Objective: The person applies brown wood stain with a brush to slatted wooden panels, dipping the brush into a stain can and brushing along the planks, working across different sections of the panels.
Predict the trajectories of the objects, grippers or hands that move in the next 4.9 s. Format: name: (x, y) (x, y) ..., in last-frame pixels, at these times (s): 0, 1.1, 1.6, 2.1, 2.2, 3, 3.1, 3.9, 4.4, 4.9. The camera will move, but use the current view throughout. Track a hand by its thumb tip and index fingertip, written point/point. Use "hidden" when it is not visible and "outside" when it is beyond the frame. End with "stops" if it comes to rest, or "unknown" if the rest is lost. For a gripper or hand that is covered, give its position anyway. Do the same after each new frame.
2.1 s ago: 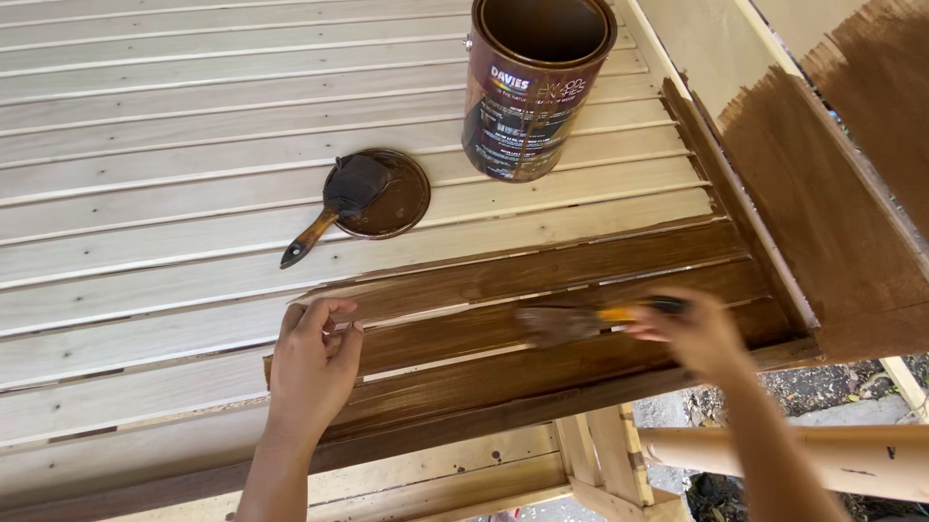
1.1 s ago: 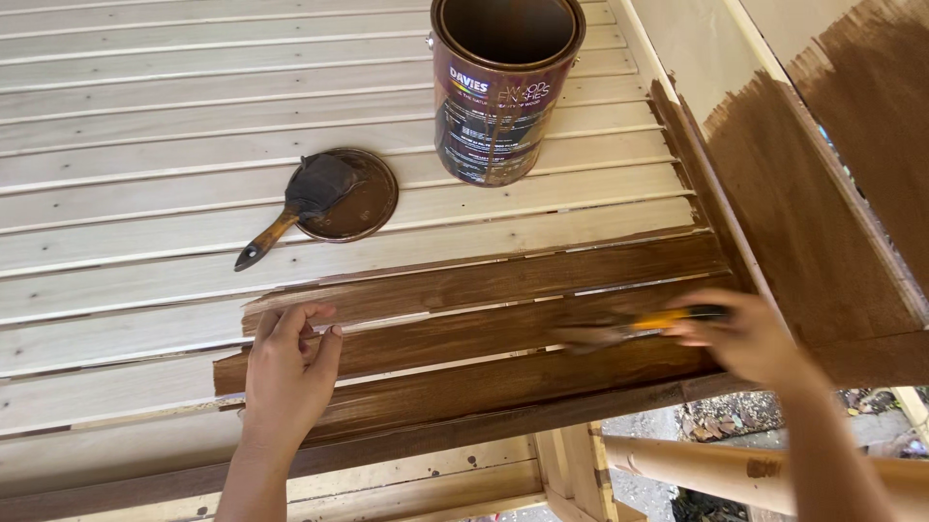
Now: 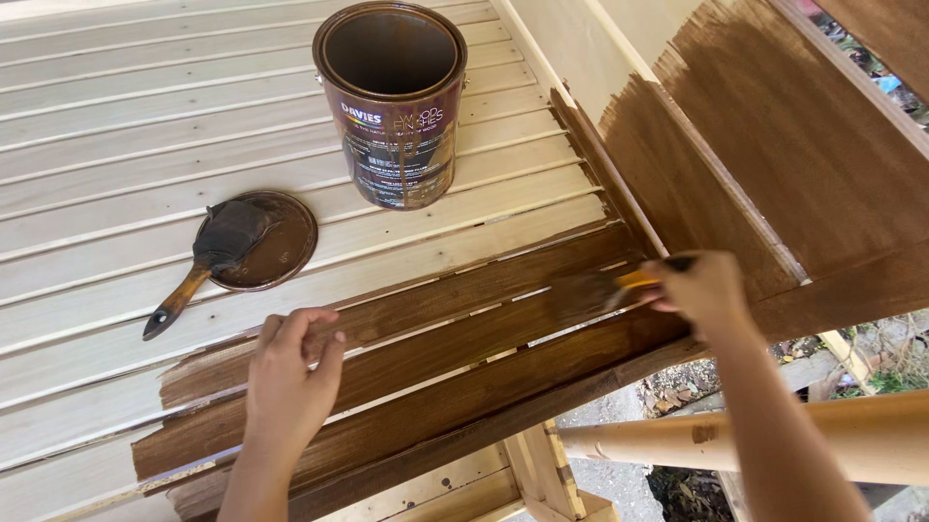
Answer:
cloth-wrapped paintbrush with bright orange and black handle: (617, 286) (414, 368) (335, 342) (603, 244) (542, 252) (220, 335) (321, 307) (199, 401) (74, 459) (222, 380)
left hand: (337, 340)/(333, 325) (257, 369)/(253, 351) (195, 387)/(192, 366) (228, 382)/(222, 363) (212, 386)/(206, 369) (11, 515)/(6, 495) (56, 482)/(50, 462) (24, 504)/(4, 489) outside outside
right hand: (649, 269)/(654, 274) (381, 414)/(389, 389) (354, 318)/(361, 313) (612, 216)/(631, 224) (539, 248)/(565, 241) (237, 304)/(247, 307) (345, 282)/(359, 278) (219, 366)/(236, 371) (98, 426)/(110, 422) (233, 352)/(242, 353)

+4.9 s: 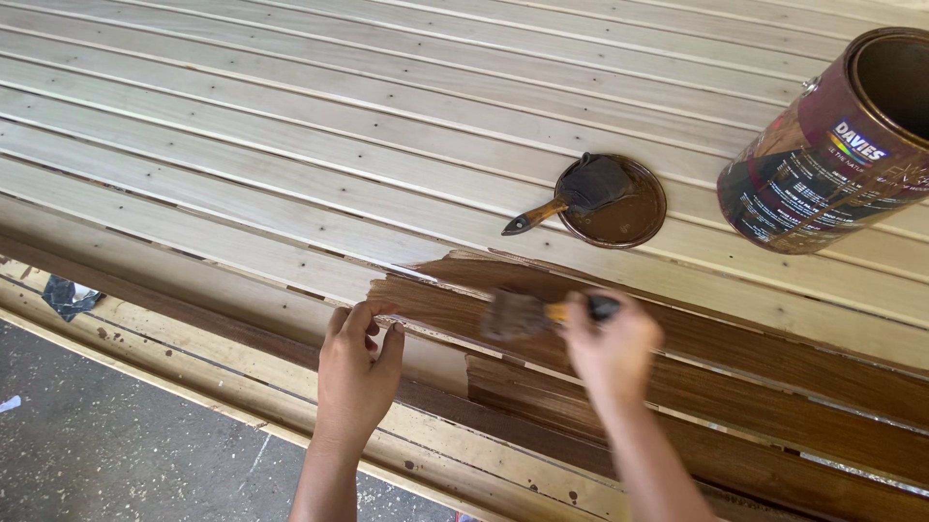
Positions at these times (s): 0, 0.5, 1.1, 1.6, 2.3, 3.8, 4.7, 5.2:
cloth-wrapped paintbrush with bright orange and black handle: (549, 313) (595, 403) (467, 357) (501, 389) (527, 371) (280, 292) (358, 314) (359, 325)
left hand: (398, 325)/(393, 305) (408, 313)/(406, 292) (386, 311)/(383, 290) (362, 317)/(358, 299) (341, 320)/(335, 303) (261, 349)/(251, 333) (265, 318)/(258, 303) (253, 320)/(246, 304)
right hand: (573, 297)/(574, 301) (631, 394)/(629, 392) (497, 351)/(494, 340) (524, 403)/(524, 394) (569, 389)/(561, 365) (310, 303)/(310, 312) (401, 330)/(396, 333) (388, 341)/(380, 336)

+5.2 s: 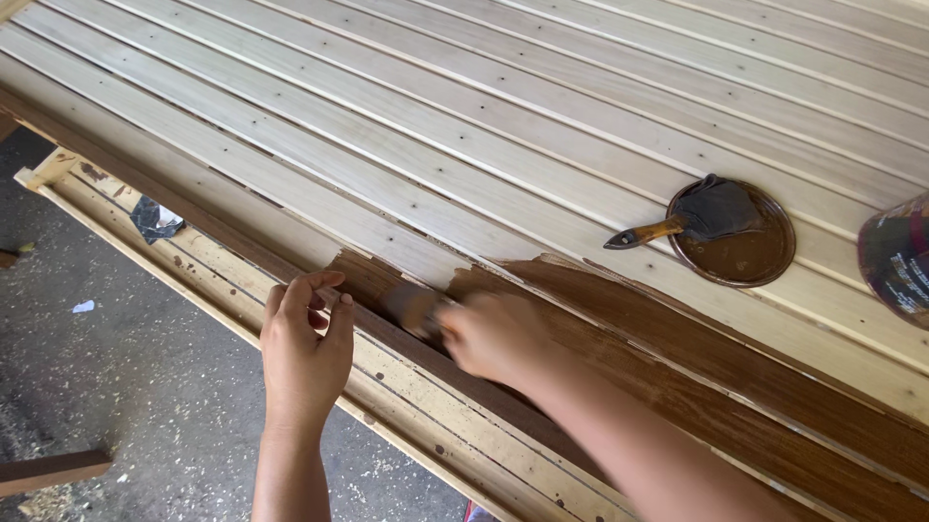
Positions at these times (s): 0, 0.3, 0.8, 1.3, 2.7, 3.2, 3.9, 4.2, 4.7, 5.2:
cloth-wrapped paintbrush with bright orange and black handle: (433, 318) (404, 287) (436, 257) (514, 312) (585, 276) (419, 204) (812, 415) (643, 281) (567, 251) (827, 469)
left hand: (344, 299)/(339, 282) (351, 302)/(345, 284) (372, 294)/(364, 273) (366, 288)/(359, 283) (418, 277)/(411, 255) (430, 288)/(426, 264) (561, 284)/(560, 260) (499, 297)/(496, 272) (499, 298)/(496, 277) (531, 306)/(530, 287)
right hand: (460, 340)/(451, 333) (428, 313)/(424, 303) (458, 279)/(455, 277) (542, 332)/(531, 329) (608, 304)/(595, 290) (429, 221)/(427, 225) (827, 449)/(828, 419) (653, 301)/(647, 288) (583, 274)/(579, 267) (864, 515)/(841, 473)

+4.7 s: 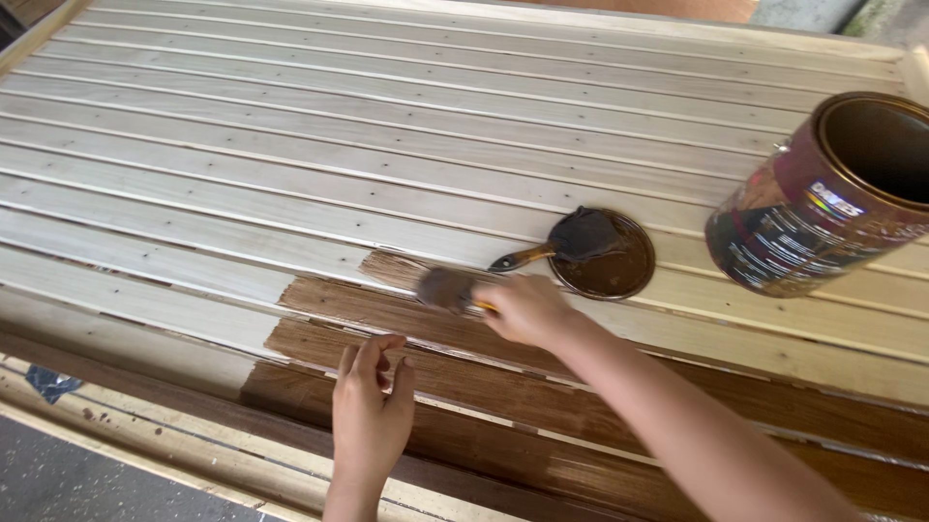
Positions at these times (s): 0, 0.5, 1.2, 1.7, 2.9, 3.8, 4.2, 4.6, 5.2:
cloth-wrapped paintbrush with bright orange and black handle: (470, 299) (728, 433) (585, 467) (627, 492) outside (490, 448) (678, 512) (430, 445) (382, 436)
left hand: (406, 363)/(400, 344) (438, 362)/(435, 345) (458, 392)/(454, 369) (529, 394)/(522, 372) (617, 437)/(612, 415) (485, 440)/(476, 415) (479, 433)/(472, 410) (373, 401)/(368, 384) (291, 372)/(284, 365)
right hand: (489, 316)/(485, 310) (767, 465)/(738, 434) (624, 482)/(609, 474) (663, 515)/(648, 510) outside (505, 456)/(502, 452) outside (462, 459)/(446, 456) (401, 436)/(405, 430)

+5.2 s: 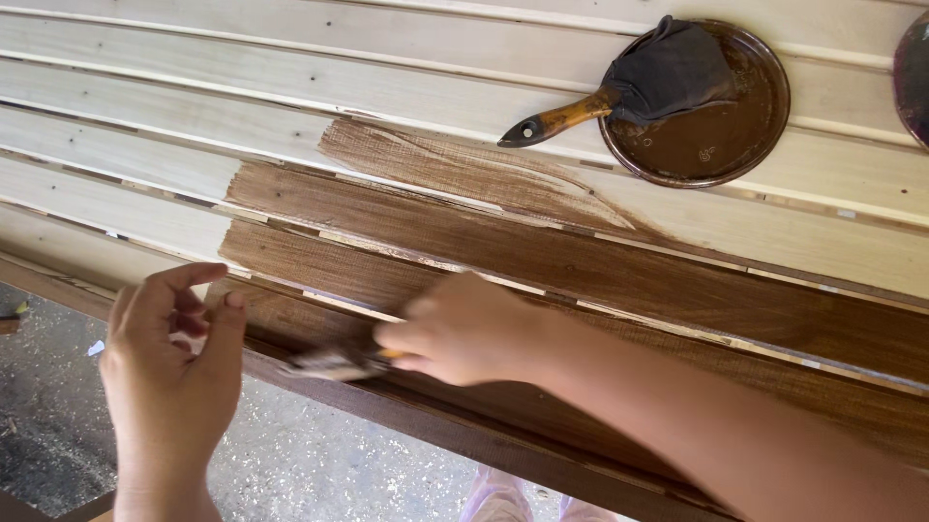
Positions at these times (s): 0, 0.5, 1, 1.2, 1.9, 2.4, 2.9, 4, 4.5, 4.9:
cloth-wrapped paintbrush with bright orange and black handle: (372, 361) (521, 400) (531, 420) (799, 497) outside hidden hidden outside outside outside
left hand: (231, 293)/(221, 282) (291, 308)/(277, 288) (388, 325)/(383, 293) (505, 355)/(503, 321) (759, 438)/(769, 390) (798, 473)/(803, 434) (702, 438)/(714, 397) (646, 373)/(656, 332) outside/(927, 519) outside
right hand: (395, 361)/(402, 352) (556, 421)/(569, 401) (575, 431)/(575, 417) outside/(848, 506) outside outside outside outside outside outside

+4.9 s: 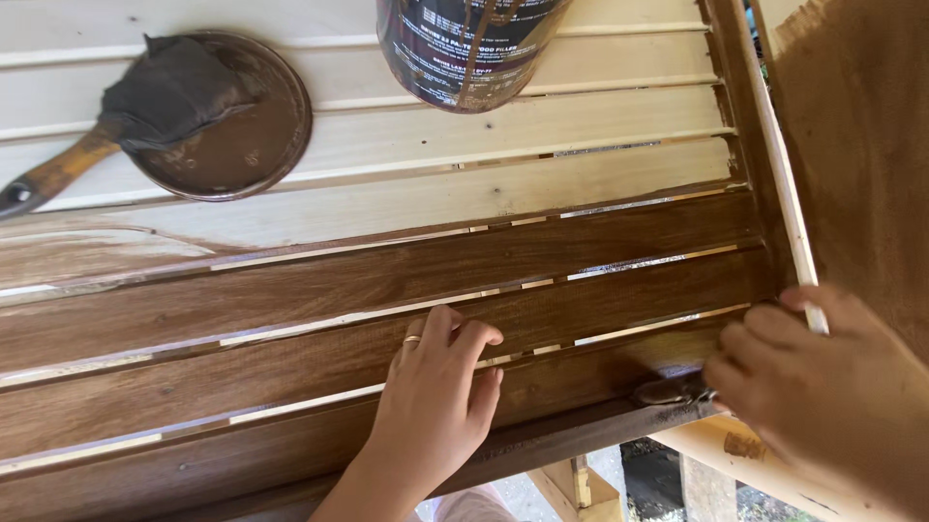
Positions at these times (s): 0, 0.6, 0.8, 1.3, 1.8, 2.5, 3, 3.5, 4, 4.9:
cloth-wrapped paintbrush with bright orange and black handle: (697, 389) (753, 365) (694, 383) (756, 352) (696, 356) (795, 344) (691, 397) (344, 456) (299, 440) (213, 455)
left hand: (497, 374)/(491, 341) (480, 363)/(474, 335) (511, 366)/(506, 336) (500, 357)/(494, 331) (503, 354)/(494, 331) (600, 354)/(599, 328) (451, 323)/(444, 296) (149, 375)/(141, 348) outside outside
right hand: (740, 394)/(734, 366) (771, 359)/(771, 339) (736, 380)/(735, 355) (779, 351)/(772, 322) (722, 352)/(721, 323) (858, 339)/(848, 327) (758, 399)/(733, 378) (431, 455)/(429, 439) (326, 458)/(326, 428) (251, 459)/(276, 440)

